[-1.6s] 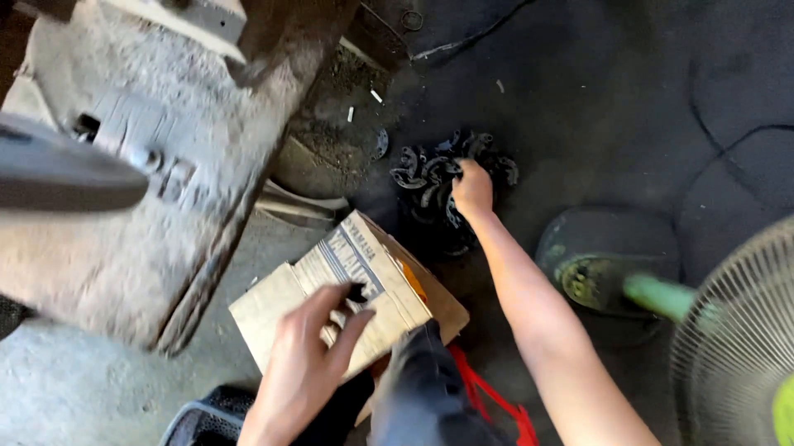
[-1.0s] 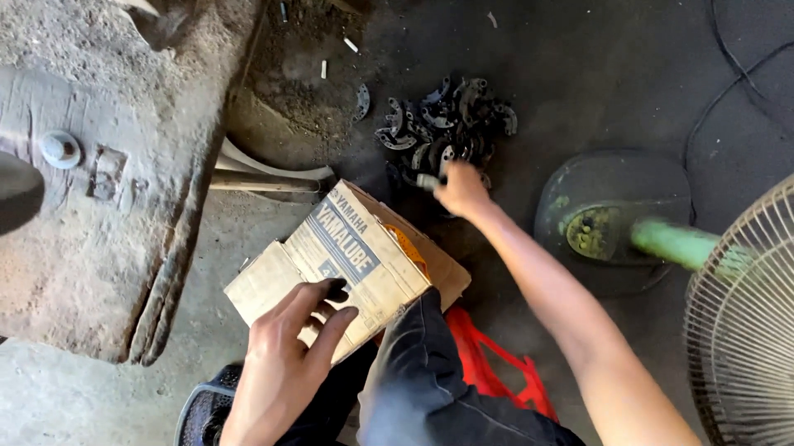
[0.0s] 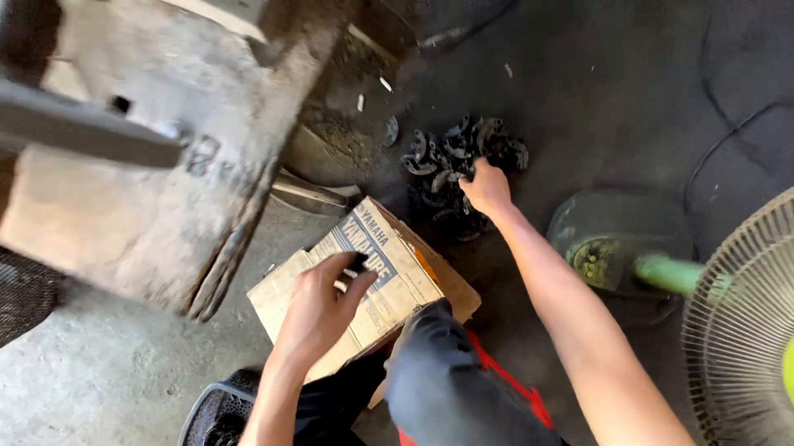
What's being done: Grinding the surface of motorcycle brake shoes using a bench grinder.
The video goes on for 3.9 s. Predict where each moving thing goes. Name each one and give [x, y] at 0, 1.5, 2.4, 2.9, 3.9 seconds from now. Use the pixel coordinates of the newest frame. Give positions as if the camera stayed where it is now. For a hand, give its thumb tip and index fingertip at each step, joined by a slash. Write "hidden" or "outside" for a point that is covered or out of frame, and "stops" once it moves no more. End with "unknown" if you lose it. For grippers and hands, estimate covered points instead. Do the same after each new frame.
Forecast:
curved metal brake shoe: [471, 173] [212, 223] [199, 221] [201, 219] [208, 221]
left hand: [374, 277]/[366, 262] [175, 230]/[188, 243] [169, 233]/[187, 241] [190, 233]/[206, 240] [196, 233]/[209, 240]
right hand: [462, 180]/[479, 172] [230, 186]/[236, 180] [207, 186]/[220, 180] [204, 192]/[218, 183] [213, 192]/[222, 187]

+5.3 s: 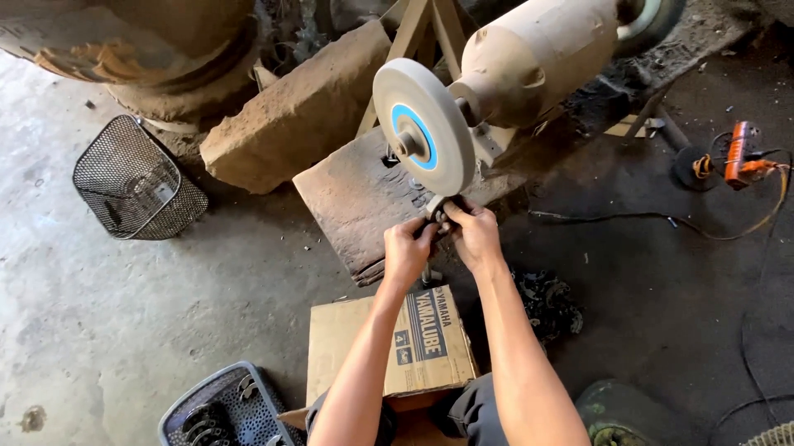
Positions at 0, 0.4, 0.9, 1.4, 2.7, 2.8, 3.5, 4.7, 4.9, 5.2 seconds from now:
curved metal brake shoe: [437, 207] [436, 203] [434, 201] [438, 202] [430, 204] [433, 208] [435, 200] [453, 202] [457, 203] [443, 201]
left hand: [430, 226]/[435, 226] [428, 224]/[432, 219] [427, 218]/[432, 214] [427, 220]/[432, 215] [417, 214]/[419, 221] [423, 209]/[425, 217] [428, 210]/[432, 213] [446, 200]/[452, 198] [453, 201]/[456, 199] [436, 210]/[439, 207]
right hand: [440, 203]/[445, 202] [437, 196]/[437, 198] [442, 193]/[442, 192] [444, 195]/[443, 194] [440, 202]/[443, 201] [446, 198]/[447, 199] [445, 192]/[447, 189] [474, 184]/[473, 188] [480, 186]/[479, 187] [460, 195]/[461, 195]

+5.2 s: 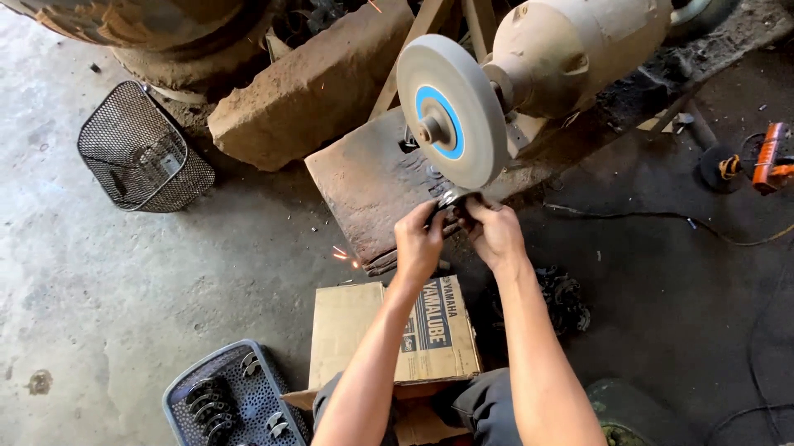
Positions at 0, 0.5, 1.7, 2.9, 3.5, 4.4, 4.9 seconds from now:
curved metal brake shoe: [452, 201] [459, 205] [447, 200] [450, 202] [440, 198] stops
left hand: [445, 210]/[448, 207] [451, 205]/[455, 203] [433, 211]/[437, 205] [443, 206]/[445, 209] [429, 208]/[434, 206] [422, 216]/[427, 209] [422, 215]/[426, 211]
right hand: [469, 195]/[469, 195] [476, 193]/[478, 194] [457, 196]/[457, 196] [465, 189]/[464, 187] [452, 189]/[452, 188] [441, 191]/[438, 194] [445, 195]/[442, 195]

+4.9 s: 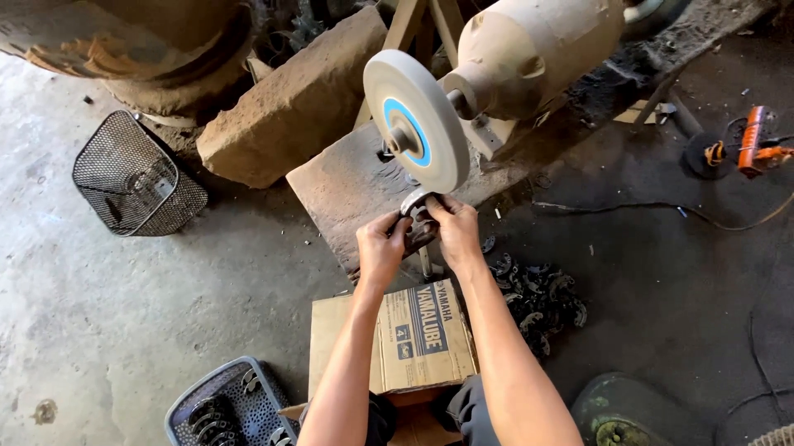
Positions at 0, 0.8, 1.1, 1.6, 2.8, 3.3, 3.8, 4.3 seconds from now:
curved metal brake shoe: [417, 202] [406, 200] [406, 209] [445, 201] [430, 206] [426, 206] [372, 255] [239, 369]
left hand: [404, 219]/[409, 215] [393, 215]/[396, 210] [394, 222]/[395, 216] [429, 202]/[433, 207] [413, 209]/[419, 200] [409, 219]/[413, 217] [378, 277]/[380, 271] [285, 374]/[276, 360]
right hand: [426, 198]/[423, 197] [417, 199]/[413, 196] [415, 206]/[413, 201] [464, 197]/[457, 200] [449, 200]/[445, 201] [436, 200]/[435, 199] [378, 233]/[370, 237] [264, 329]/[256, 339]

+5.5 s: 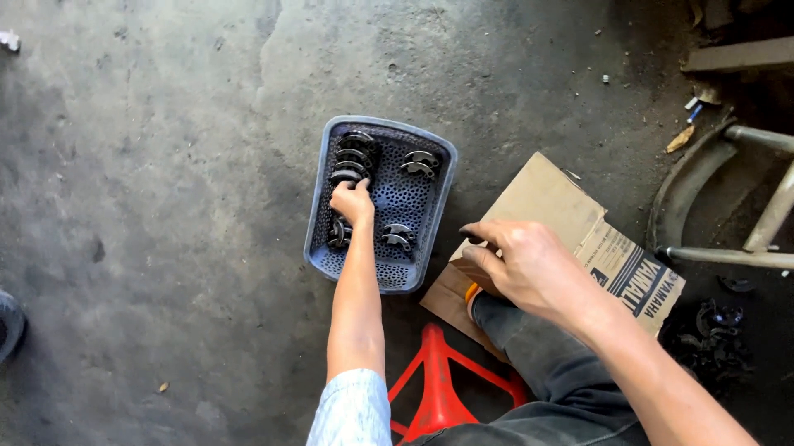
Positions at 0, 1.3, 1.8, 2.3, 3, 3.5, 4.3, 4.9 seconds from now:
curved metal brake shoe: [347, 177] [325, 232] stops
curved metal brake shoe: hidden hidden hidden [725, 385] outside outside outside outside
left hand: [366, 181]/[357, 183] outside outside outside outside outside outside outside
right hand: [474, 248]/[465, 234] outside [712, 386]/[718, 382] [719, 380]/[714, 383] outside outside outside outside

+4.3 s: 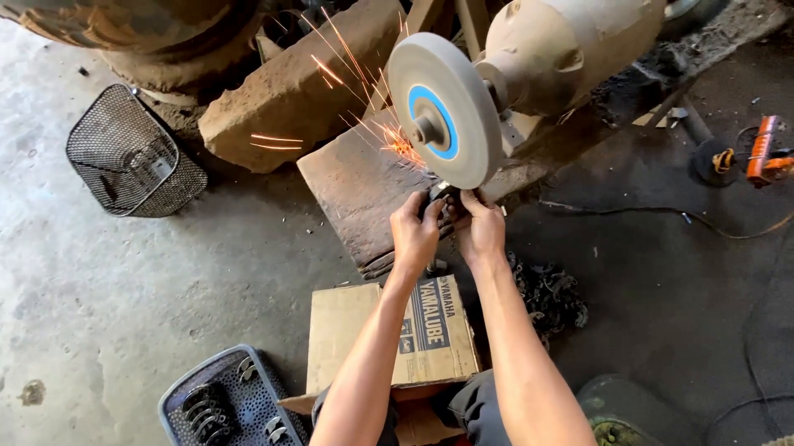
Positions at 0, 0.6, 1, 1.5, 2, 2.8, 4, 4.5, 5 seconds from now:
left hand: [435, 198]/[435, 195] [447, 196]/[446, 193] [437, 200]/[438, 197] [418, 212]/[417, 204] [428, 213]/[429, 205] [436, 205]/[435, 198] [430, 217]/[433, 212] [427, 216]/[430, 207] [433, 209]/[433, 197]
right hand: [464, 185]/[463, 184] [476, 182]/[472, 183] [465, 183]/[461, 180] [443, 194]/[443, 191] [448, 188]/[447, 190] [459, 187]/[460, 189] [447, 187]/[447, 195] [443, 187]/[442, 192] [457, 187]/[452, 187]

